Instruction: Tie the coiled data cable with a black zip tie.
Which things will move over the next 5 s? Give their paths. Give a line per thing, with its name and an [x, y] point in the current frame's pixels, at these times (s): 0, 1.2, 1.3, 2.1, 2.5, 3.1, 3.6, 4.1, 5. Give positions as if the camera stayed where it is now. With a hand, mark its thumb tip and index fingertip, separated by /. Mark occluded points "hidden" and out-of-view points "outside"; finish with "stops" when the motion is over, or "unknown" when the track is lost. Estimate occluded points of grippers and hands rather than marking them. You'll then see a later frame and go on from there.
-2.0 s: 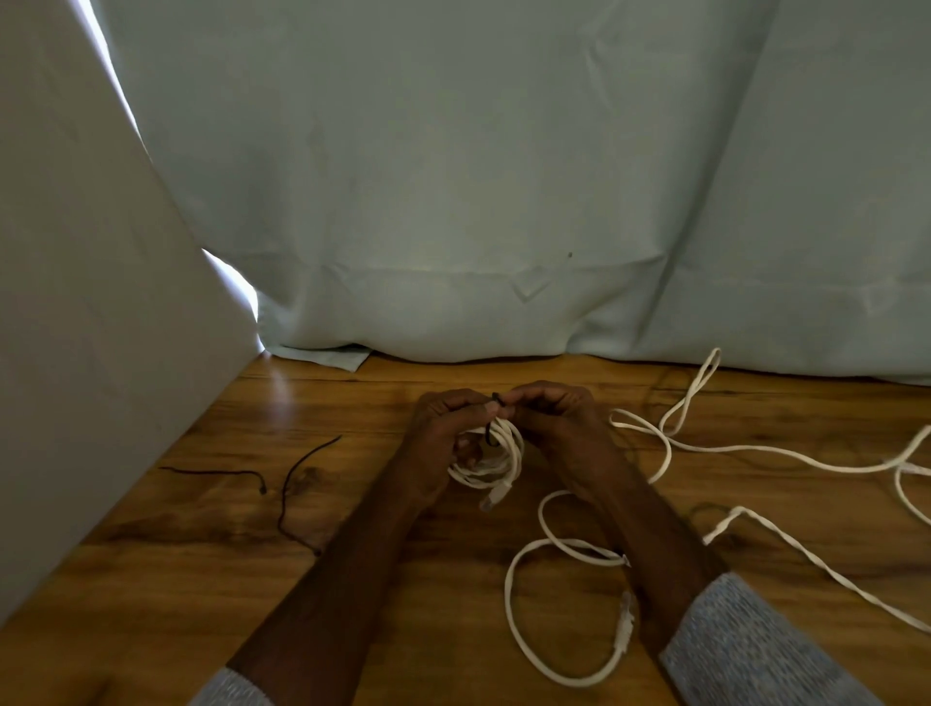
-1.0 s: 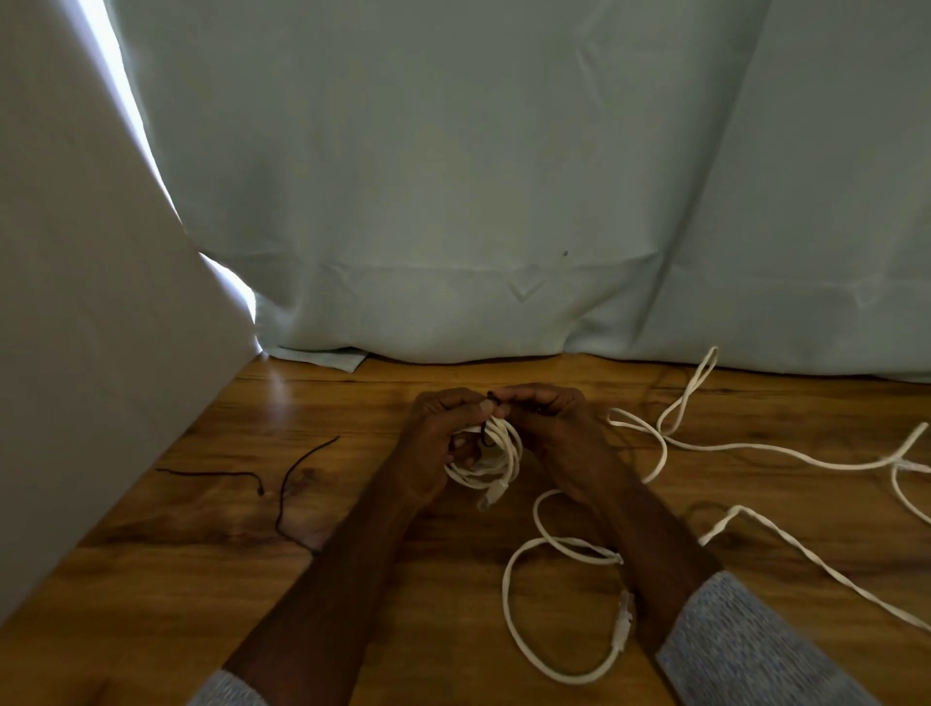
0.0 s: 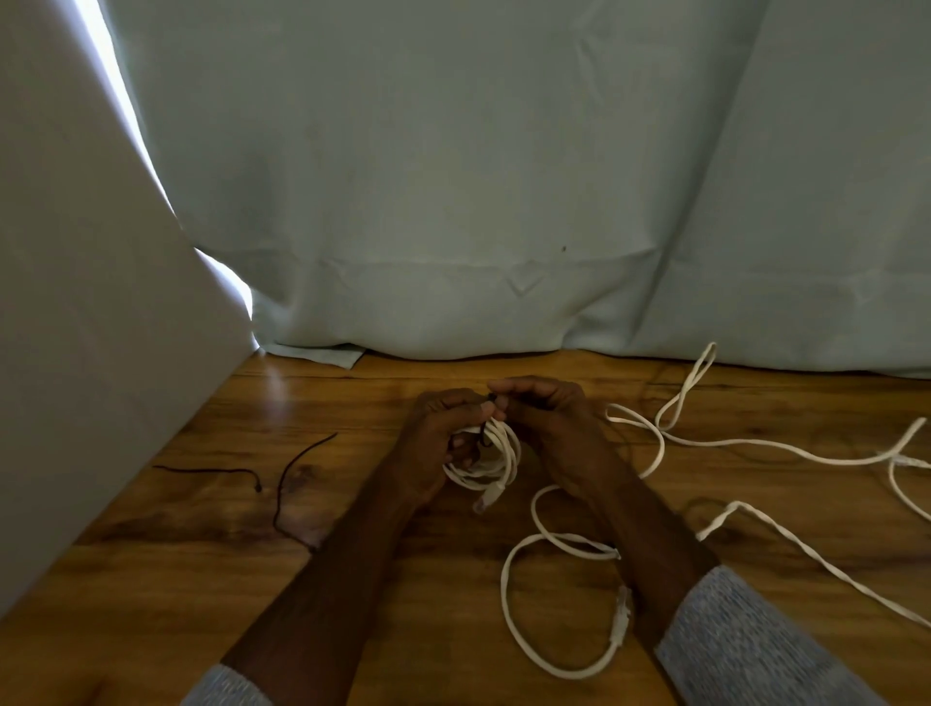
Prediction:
coiled white data cable: [484, 457] [488, 439] [490, 439] [487, 431] [488, 428] [480, 426] [490, 430] [490, 430] [344, 512]
black zip tie: [489, 403] [497, 386] [498, 386] [509, 380] [515, 377] [510, 374] [520, 365] [517, 365] [302, 419]
left hand: [491, 408]/[503, 418] [496, 392]/[499, 405] [496, 393]/[500, 408] [508, 394]/[494, 364] [502, 397]/[501, 382] [492, 396]/[488, 385] [493, 391]/[492, 389] [491, 392]/[493, 387] [314, 452]/[318, 459]
right hand: [500, 404]/[492, 384] [508, 376]/[500, 378] [508, 374]/[501, 378] [531, 361]/[521, 362] [543, 354]/[534, 355] [502, 380]/[493, 384] [517, 364]/[511, 382] [513, 366]/[505, 380] [343, 471]/[349, 447]

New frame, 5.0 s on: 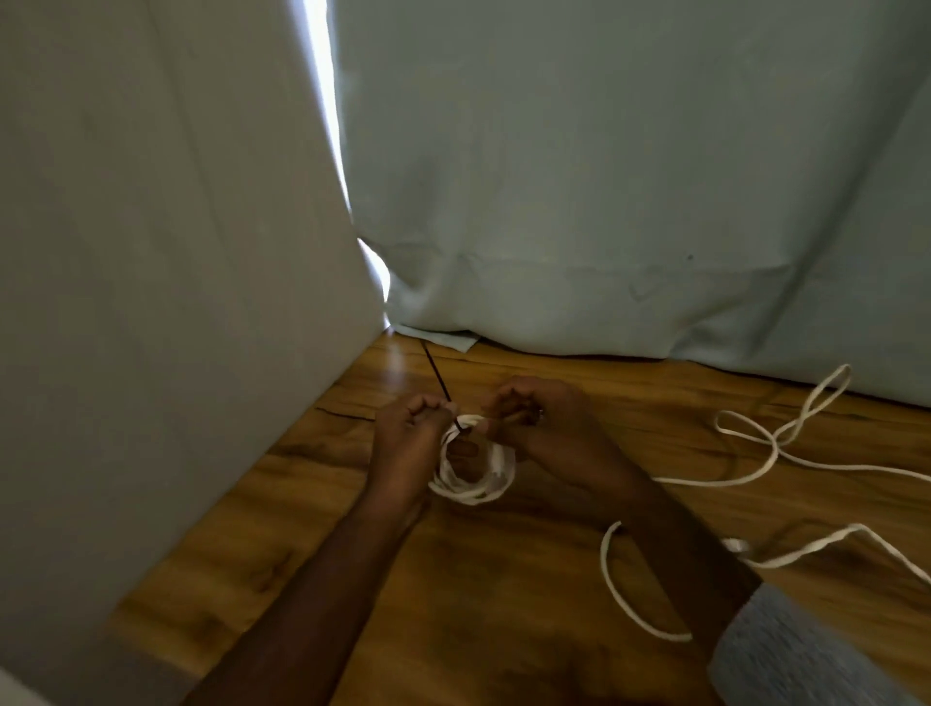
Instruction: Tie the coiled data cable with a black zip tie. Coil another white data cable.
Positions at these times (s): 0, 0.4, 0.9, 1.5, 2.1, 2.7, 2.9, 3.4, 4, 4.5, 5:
coiled white data cable: [474, 461] [344, 484] [338, 483] stops
black zip tie: [441, 383] [322, 412] [330, 459] [313, 441] stops
twisted white data cable: [836, 536] [836, 536] [836, 536] [836, 536] outside outside outside [916, 535] [648, 389] [623, 410] [606, 400]
left hand: [451, 411]/[455, 416] [327, 443]/[331, 449] [317, 416]/[310, 435] [592, 418]/[578, 433] [675, 540]/[678, 510] [647, 490]/[618, 475] [633, 469]/[629, 474] [628, 395]/[645, 426] [631, 365]/[656, 405] [624, 365]/[673, 369] [605, 364]/[623, 357]
right hand: [479, 427]/[484, 409] [369, 425]/[382, 435] [379, 433]/[381, 442] [594, 435]/[617, 459] [746, 566]/[725, 530] [709, 525]/[707, 511] [693, 517]/[693, 497] [706, 355]/[701, 375] [663, 394]/[651, 374] [641, 406]/[635, 401] [616, 459]/[619, 459]

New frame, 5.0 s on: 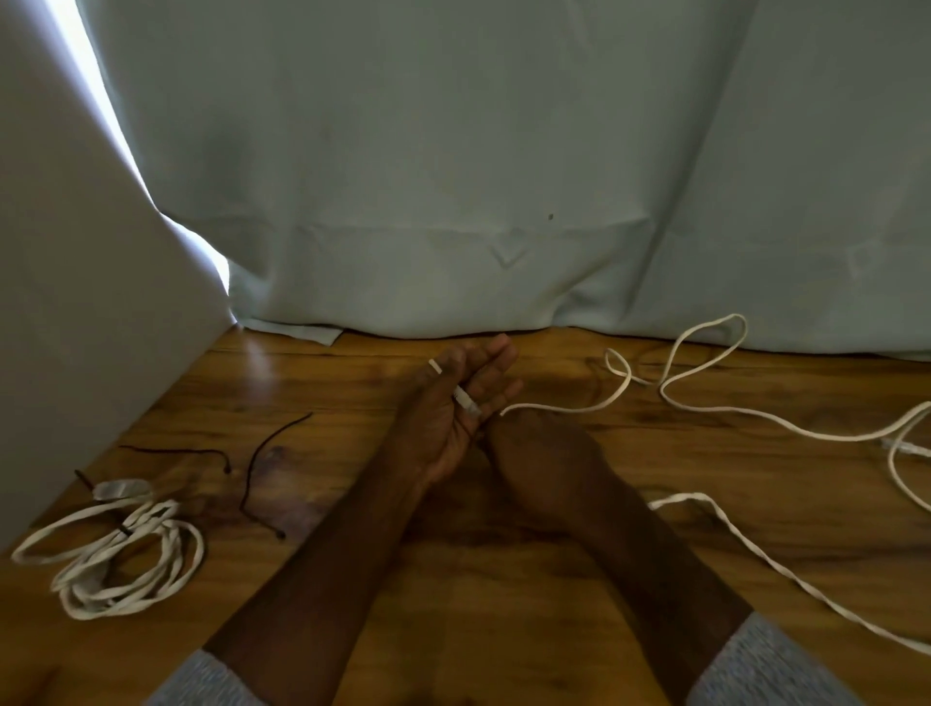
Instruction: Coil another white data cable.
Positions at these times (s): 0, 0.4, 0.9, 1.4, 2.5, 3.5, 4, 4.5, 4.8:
twisted white data cable: [463, 396] [471, 416] [488, 443] [499, 425] [481, 383] [472, 379] [496, 426] [482, 406] [464, 386]
left hand: [466, 349]/[487, 338] [489, 380]/[501, 381] [498, 379]/[491, 450] [491, 378]/[503, 413] [461, 358]/[489, 357] [480, 364]/[496, 377] [483, 359]/[514, 438] [469, 355]/[497, 388] [446, 334]/[499, 346]
right hand: [490, 453]/[495, 451] [494, 442]/[482, 426] [502, 399]/[494, 425] [519, 376]/[513, 402] [500, 425]/[497, 385] [464, 457]/[461, 437] [524, 406]/[517, 394] [540, 380]/[525, 360] [520, 396]/[505, 354]

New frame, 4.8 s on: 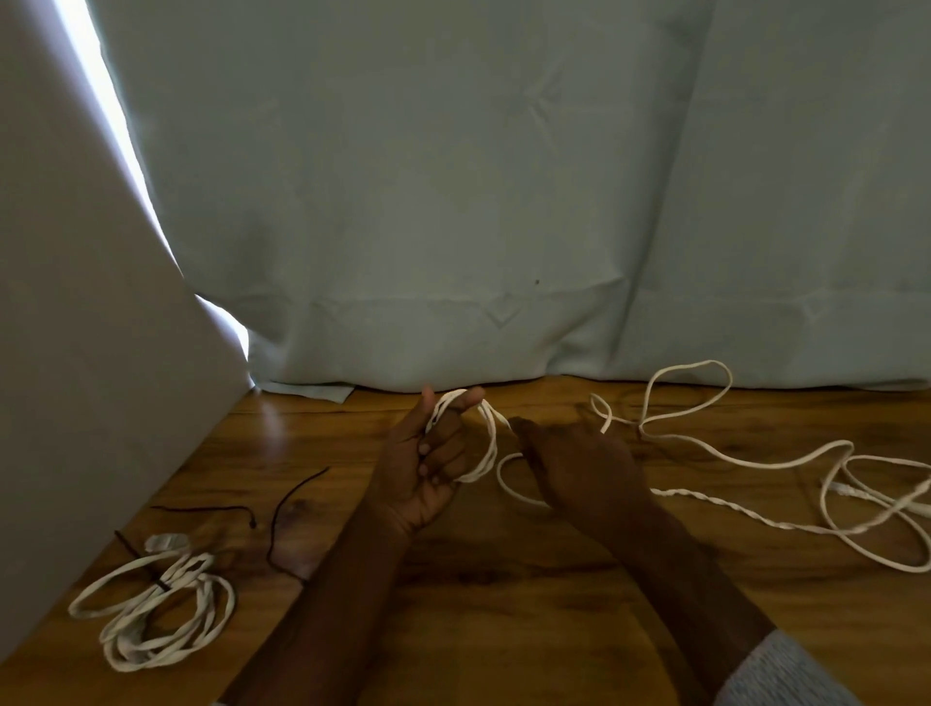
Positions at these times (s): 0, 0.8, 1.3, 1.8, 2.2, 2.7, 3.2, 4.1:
twisted white data cable: [468, 434] [445, 422] [443, 424] [476, 437] [494, 457] [492, 464] [442, 421] [433, 421]
left hand: [450, 389]/[496, 397] [424, 394]/[451, 380] [442, 390]/[453, 375] [483, 416]/[505, 407] [490, 409]/[521, 469] [486, 423]/[517, 463] [426, 381]/[483, 383] [406, 381]/[445, 369]
right hand: [518, 441]/[502, 404] [482, 467]/[480, 443] [471, 516]/[477, 497] [480, 470]/[470, 479] [507, 450]/[522, 445] [525, 428]/[502, 411] [504, 463]/[482, 402] [472, 502]/[474, 478]

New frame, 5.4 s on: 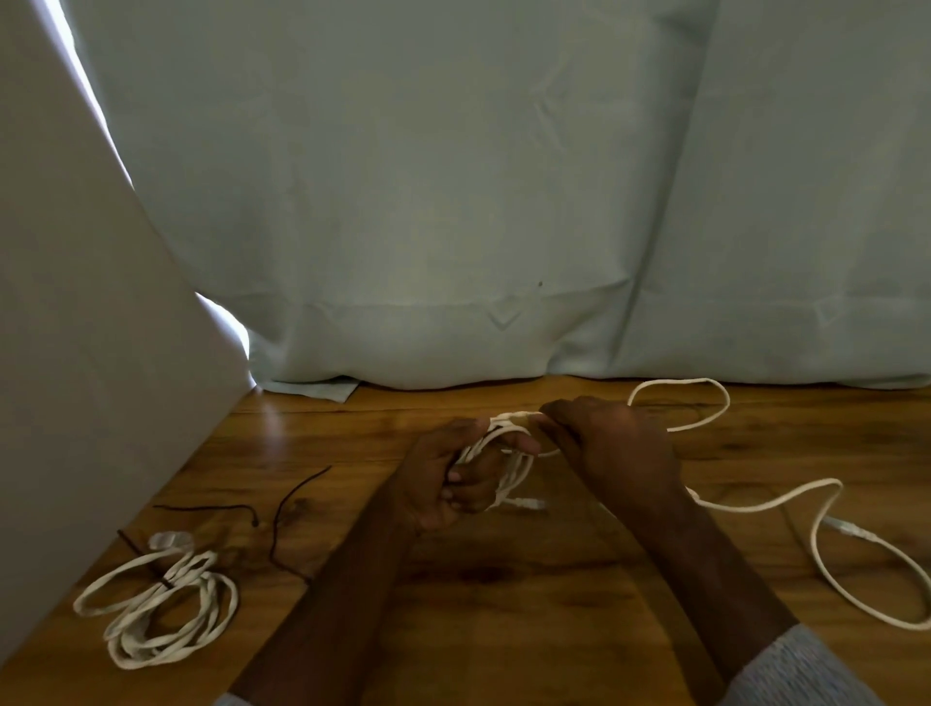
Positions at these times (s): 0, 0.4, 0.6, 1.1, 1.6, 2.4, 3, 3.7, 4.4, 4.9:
twisted white data cable: [499, 457] [460, 427] [448, 421] [430, 412] [424, 419] [497, 425] [482, 466] [457, 444] [492, 458] [468, 448]
smooth white data cable: [668, 428] [668, 428] [668, 428] [584, 433] [555, 439] [614, 431] [610, 488] [603, 491] [623, 462] [614, 465]
left hand: [501, 421]/[543, 451] [449, 388]/[503, 396] [433, 384]/[485, 383] [395, 382]/[442, 371] [387, 377]/[431, 375] [505, 413]/[525, 433] [483, 437]/[478, 470] [436, 395]/[453, 431] [471, 408]/[493, 452] [444, 397]/[467, 437]
right hand: [541, 415]/[541, 412] [556, 418]/[539, 361] [536, 443]/[510, 379] [492, 460]/[483, 432] [468, 507]/[470, 485] [494, 449]/[502, 443] [556, 428]/[555, 438] [572, 445]/[560, 446] [609, 390]/[607, 378] [518, 448]/[517, 366]

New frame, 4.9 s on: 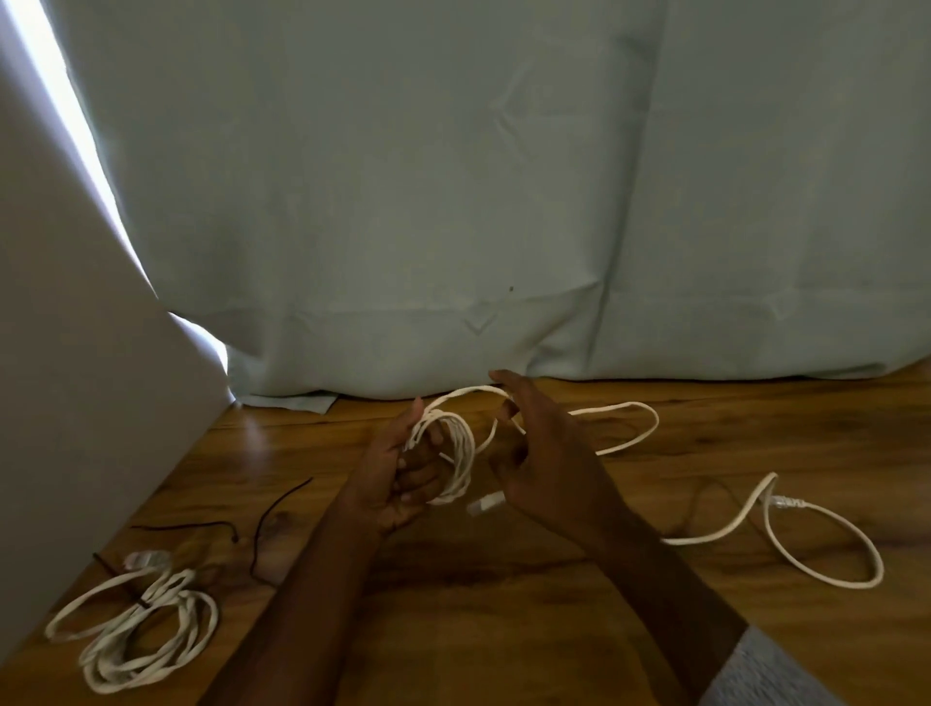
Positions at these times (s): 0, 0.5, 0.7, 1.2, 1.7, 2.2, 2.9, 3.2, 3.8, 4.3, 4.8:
twisted white data cable: [445, 453] [444, 450] [423, 431] [429, 427] [415, 423] [455, 430] [457, 477] [447, 486] [462, 486] [410, 517] [244, 579]
left hand: [420, 404]/[443, 443] [424, 394]/[472, 426] [398, 382]/[460, 397] [400, 385]/[457, 390] [413, 391]/[433, 385] [472, 434]/[483, 419] [430, 406]/[466, 472] [424, 422]/[456, 479] [459, 422]/[478, 467] [395, 446]/[443, 492] [168, 543]/[217, 573]
right hand: [494, 451]/[490, 371] [508, 427]/[490, 396] [483, 455]/[463, 404] [469, 502]/[459, 418] [449, 544]/[429, 503] [456, 471]/[451, 460] [478, 434]/[461, 452] [452, 441]/[441, 454] [472, 421]/[464, 440] [424, 442]/[417, 463] [285, 565]/[282, 569]

